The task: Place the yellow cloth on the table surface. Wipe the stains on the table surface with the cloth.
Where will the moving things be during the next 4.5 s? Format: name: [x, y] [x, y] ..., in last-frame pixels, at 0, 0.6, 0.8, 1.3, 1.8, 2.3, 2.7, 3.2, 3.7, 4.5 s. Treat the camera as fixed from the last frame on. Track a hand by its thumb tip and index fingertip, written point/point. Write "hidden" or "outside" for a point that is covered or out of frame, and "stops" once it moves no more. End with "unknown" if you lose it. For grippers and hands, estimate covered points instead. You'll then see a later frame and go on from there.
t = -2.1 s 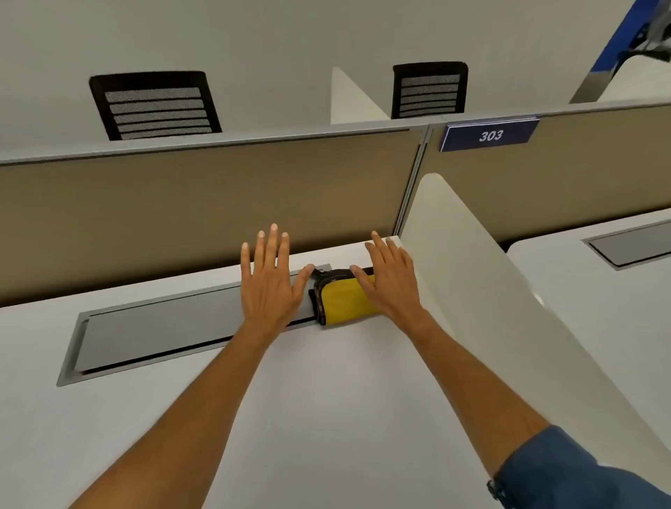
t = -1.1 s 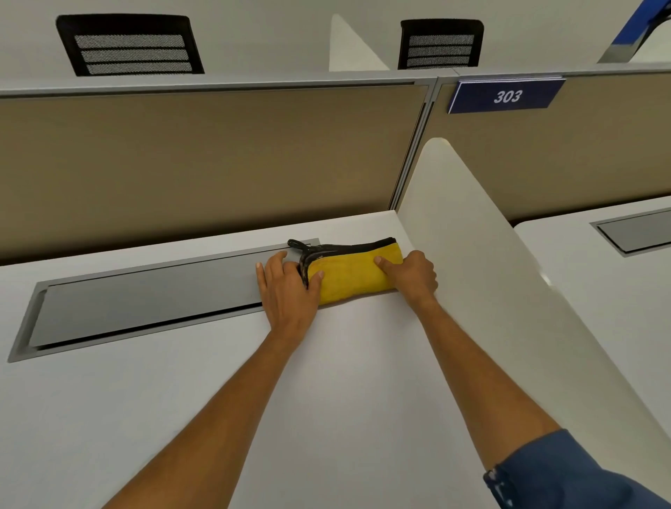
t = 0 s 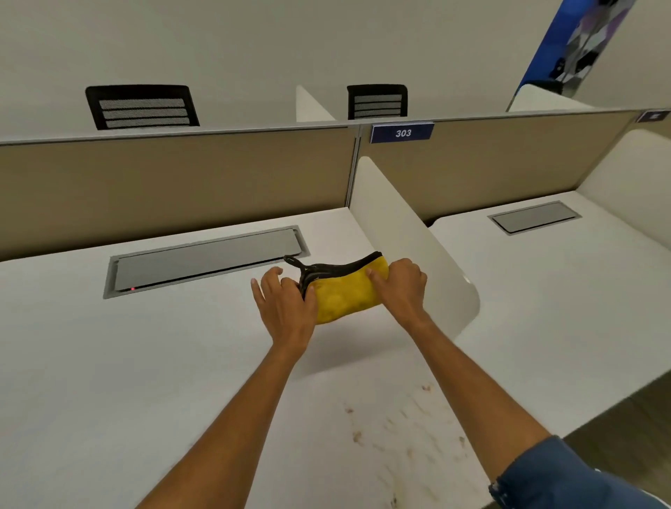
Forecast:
yellow cloth with black trim: [344, 290] [412, 382] [418, 389] [434, 404] [437, 409] [424, 411] [419, 414] [418, 408] [447, 408] [453, 454]
left hand: [312, 286]/[297, 295] [371, 371]/[354, 379] [377, 379]/[361, 388] [392, 394]/[378, 404] [393, 390]/[366, 385] [317, 404]/[290, 374] [300, 407]/[284, 374] stops
right hand: [374, 267]/[391, 279] [440, 349]/[459, 361] [443, 359]/[461, 371] [459, 374]/[472, 381] [463, 379]/[477, 386] [426, 430]/[396, 402] [418, 437]/[388, 403] [415, 423]/[390, 400] [437, 411]/[423, 382] [434, 454]/[445, 423]

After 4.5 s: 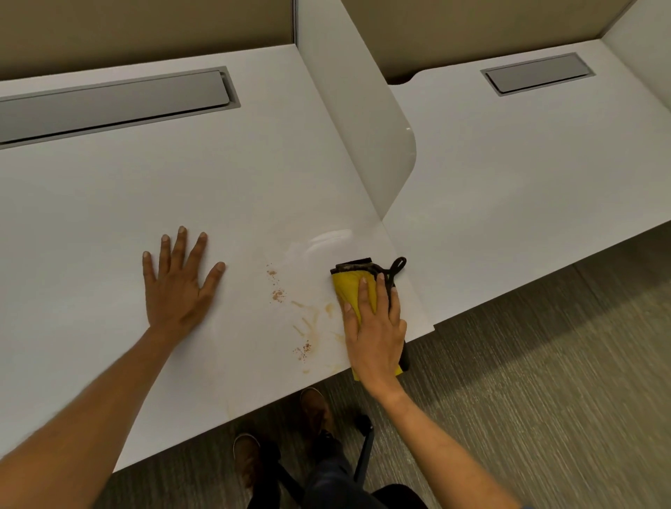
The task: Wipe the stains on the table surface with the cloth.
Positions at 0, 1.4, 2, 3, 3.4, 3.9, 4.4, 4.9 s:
yellow cloth with black trim: [367, 306] [274, 315] [267, 288] [361, 252] [386, 270] [382, 316] [289, 357] [249, 339]
left hand: [217, 266]/[198, 235] [192, 258]/[179, 230] [190, 258]/[177, 231] [202, 261]/[180, 235] [203, 261]/[179, 235] [201, 262]/[180, 236] [179, 260]/[162, 233] [166, 257]/[152, 231]
right hand: [349, 306]/[366, 281] [251, 331]/[251, 299] [250, 298]/[243, 268] [351, 250]/[346, 229] [375, 266]/[372, 243] [366, 315]/[366, 289] [270, 373]/[267, 337] [237, 358]/[223, 322]

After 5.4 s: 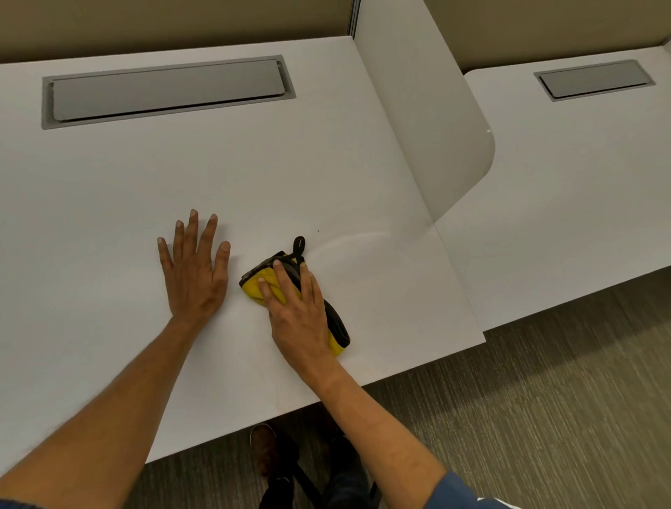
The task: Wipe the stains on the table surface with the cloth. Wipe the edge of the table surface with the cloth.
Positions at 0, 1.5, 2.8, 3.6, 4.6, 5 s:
yellow cloth with black trim: [291, 296] [418, 263] [449, 305] [541, 324] [462, 276] [468, 289]
left hand: [220, 246]/[207, 219] [230, 250]/[215, 223] [337, 217]/[325, 192] [398, 204]/[382, 181] stops
right hand: [279, 308]/[268, 279] [410, 258]/[409, 236] [441, 303]/[441, 273] [531, 297]/[529, 275] [462, 253]/[451, 238] [466, 267]/[454, 255]

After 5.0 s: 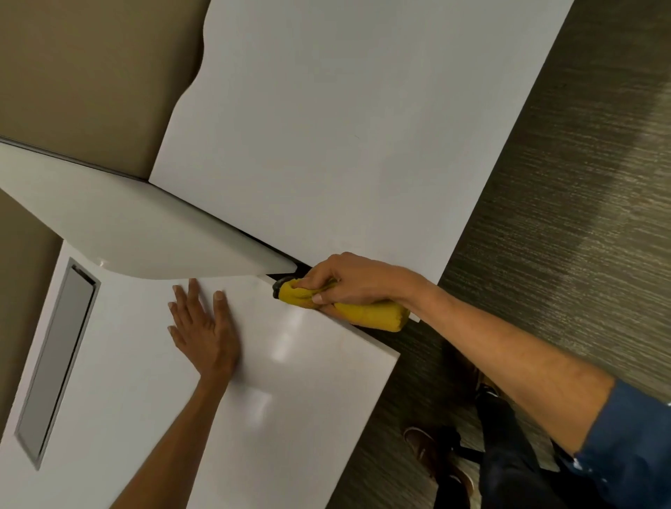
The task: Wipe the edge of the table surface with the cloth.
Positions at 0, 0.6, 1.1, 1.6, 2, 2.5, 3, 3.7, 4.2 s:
yellow cloth with black trim: [344, 306] [396, 336] [443, 366] [472, 379] [440, 409] [404, 427] [377, 473] outside outside
right hand: [312, 298]/[297, 291] [360, 326]/[346, 327] [403, 352]/[395, 359] [436, 355]/[411, 328] [426, 371]/[420, 336] [406, 398]/[408, 365] [377, 445]/[379, 417] [348, 495]/[344, 474] outside

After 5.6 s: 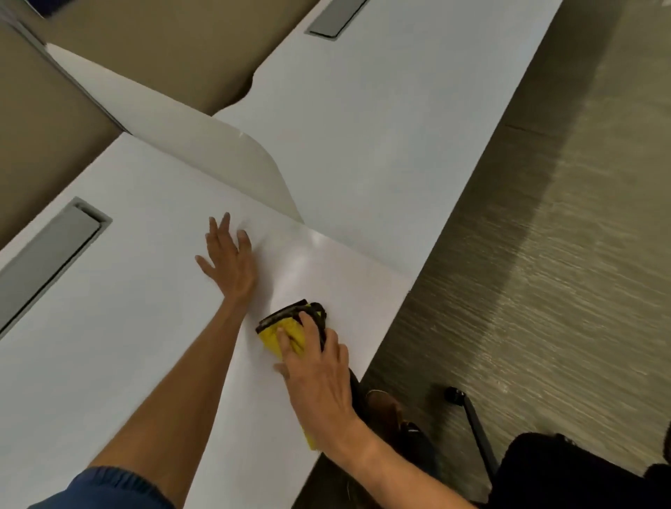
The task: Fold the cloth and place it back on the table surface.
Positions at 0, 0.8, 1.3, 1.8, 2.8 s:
yellow cloth with black trim: [304, 357] [314, 376] [285, 364] [77, 245] [67, 221]
left hand: [238, 234]/[226, 218] [343, 412]/[308, 437] [270, 417]/[250, 427] [23, 279]/outside [26, 243]/[22, 245]
right hand: [285, 365]/[287, 332] [287, 354]/[285, 307] [263, 307]/[287, 293] [97, 195]/[122, 202] [75, 187]/[85, 167]

